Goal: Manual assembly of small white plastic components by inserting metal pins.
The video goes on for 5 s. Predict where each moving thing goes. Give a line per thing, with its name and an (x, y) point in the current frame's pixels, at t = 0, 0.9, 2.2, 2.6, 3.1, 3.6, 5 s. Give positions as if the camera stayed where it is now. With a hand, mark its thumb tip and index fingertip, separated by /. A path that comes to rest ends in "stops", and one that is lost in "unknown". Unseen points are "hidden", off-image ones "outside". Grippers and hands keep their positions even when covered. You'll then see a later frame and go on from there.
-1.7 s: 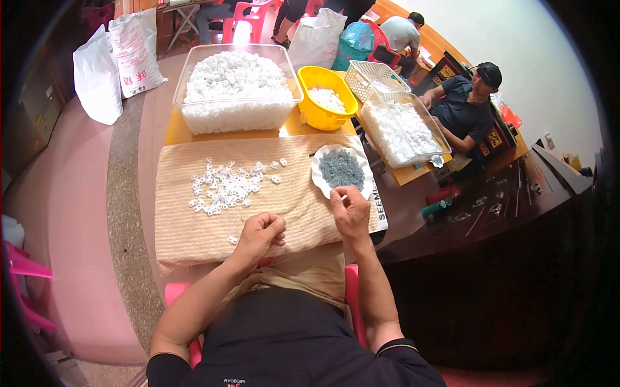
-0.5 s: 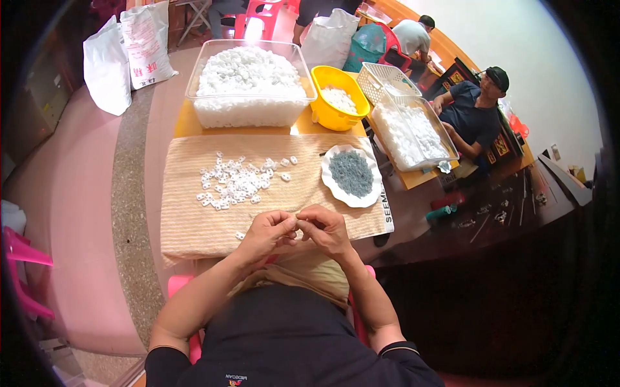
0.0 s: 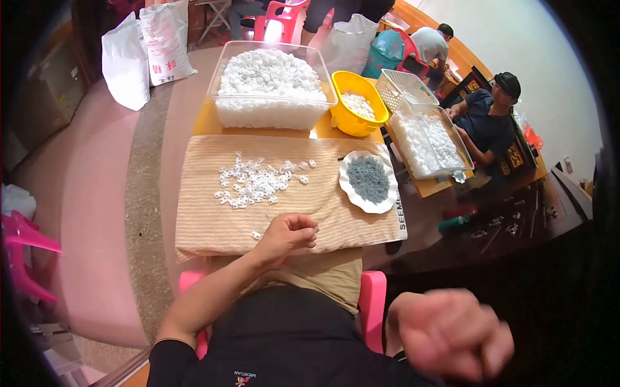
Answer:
left hand: (316, 228)/(318, 227) (315, 227)/(317, 224) (301, 212)/(303, 209) (303, 216)/(305, 213) (302, 217)/(305, 214) (303, 218)/(305, 215) (307, 221)/(309, 218)

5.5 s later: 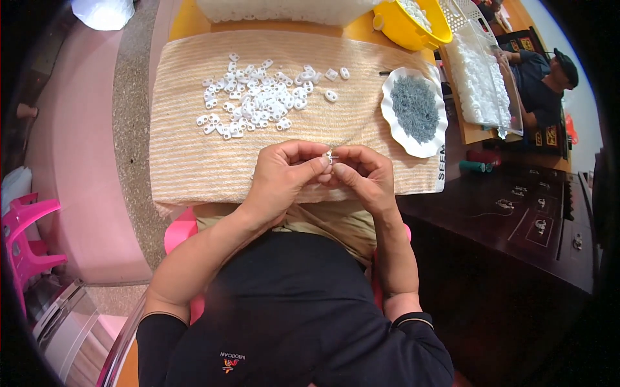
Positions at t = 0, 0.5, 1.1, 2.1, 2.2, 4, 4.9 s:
small white plastic insert: (328, 156) (321, 148) (319, 141) (315, 138) stops
thin metal spring pin: (334, 158) (327, 148) (326, 141) (323, 136) (323, 136) hidden hidden
white oval two-hole plastic shell: (330, 96) (330, 96) (329, 99) hidden hidden (326, 133) (326, 135)
left hand: (325, 159)/(328, 152) (318, 152)/(321, 144) (314, 143)/(317, 137) (310, 140)/(313, 132) stops
right hand: (338, 168)/(333, 152) (349, 139)/(350, 130) (335, 103)/(339, 97) (327, 117)/(325, 109) (326, 118)/(324, 109) (326, 141)/(321, 124) (328, 145)/(323, 126)

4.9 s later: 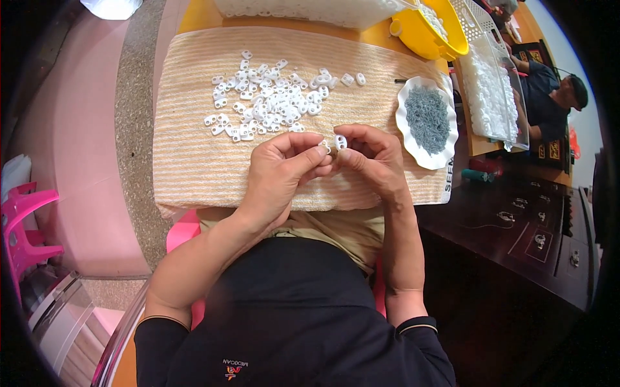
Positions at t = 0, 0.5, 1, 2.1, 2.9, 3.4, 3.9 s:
small white plastic insert: (325, 146) (325, 146) (325, 147) (327, 149) (338, 157) (339, 159) (342, 170)
white oval two-hole plastic shell: (340, 142) (339, 144) (339, 145) (335, 149) (346, 157) (345, 160) (346, 170)
left hand: (322, 148)/(324, 141) (322, 150)/(325, 142) (322, 150)/(326, 143) (325, 153)/(327, 145) (331, 160)/(333, 153) (335, 161)/(332, 159) (338, 171)/(335, 171)

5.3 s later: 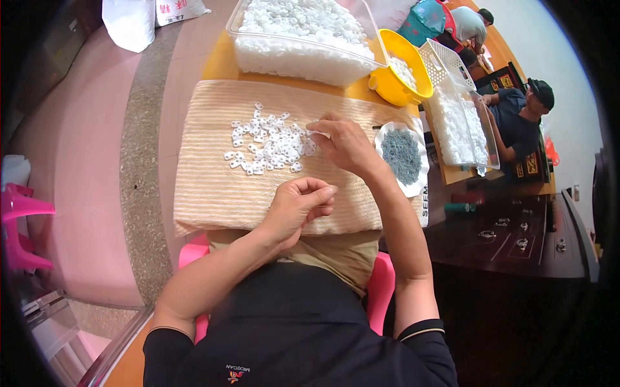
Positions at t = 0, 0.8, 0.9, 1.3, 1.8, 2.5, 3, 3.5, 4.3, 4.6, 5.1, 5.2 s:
small white plastic insert: hidden hidden hidden (320, 169) (332, 186) (330, 192) (333, 196) stops
left hand: (329, 189)/(329, 190) (330, 189)/(330, 189) (329, 187)/(329, 188) (318, 174)/(318, 170) (328, 188)/(330, 184) (325, 191)/(326, 186) (328, 195)/(332, 189) (327, 196)/(330, 191) unknown
right hand: (319, 136)/(315, 127) (306, 135)/(309, 134) (308, 135)/(310, 134) (324, 174)/(325, 172) (336, 186)/(330, 182) (332, 203)/(332, 189) (335, 203)/(339, 194) (383, 178)/(386, 172) (389, 162)/(390, 158) stops

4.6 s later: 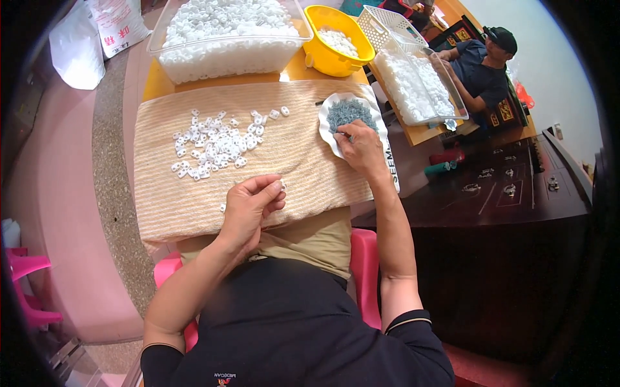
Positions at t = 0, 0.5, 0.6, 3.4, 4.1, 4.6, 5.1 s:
thin metal spring pin: hidden hidden hidden hidden (308, 174) (293, 190) hidden
left hand: (277, 184)/(280, 179) (278, 184)/(280, 179) (278, 184)/(280, 179) (277, 183)/(280, 180) (277, 184)/(280, 179) (286, 190)/(291, 189) (290, 191)/(293, 194)
right hand: (340, 135)/(340, 132) (340, 136)/(339, 133) (339, 135)/(338, 133) (339, 157)/(341, 153) (315, 172)/(314, 166) (296, 191)/(295, 189) (298, 194)/(297, 193)

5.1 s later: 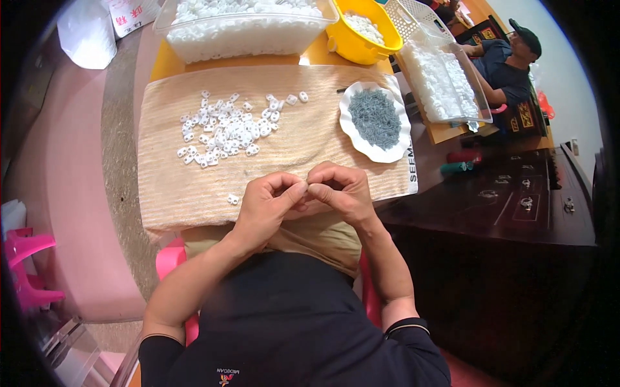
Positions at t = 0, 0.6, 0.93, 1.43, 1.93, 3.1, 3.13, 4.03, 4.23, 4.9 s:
small white plastic insert: (306, 184) (301, 189) (301, 189) (295, 187) (293, 169) (298, 177) stops
left hand: (303, 184)/(306, 188) (299, 186)/(299, 187) (298, 187)/(296, 187) (291, 182)/(291, 184) (291, 171)/(293, 174) (292, 176)/(295, 172) stops
right hand: (312, 188)/(311, 187) (305, 180)/(304, 187) (306, 181)/(306, 193) (304, 183)/(300, 186) (313, 138)/(312, 133) (311, 176)/(308, 174) (311, 176)/(307, 175) (306, 178)/(304, 180) stops

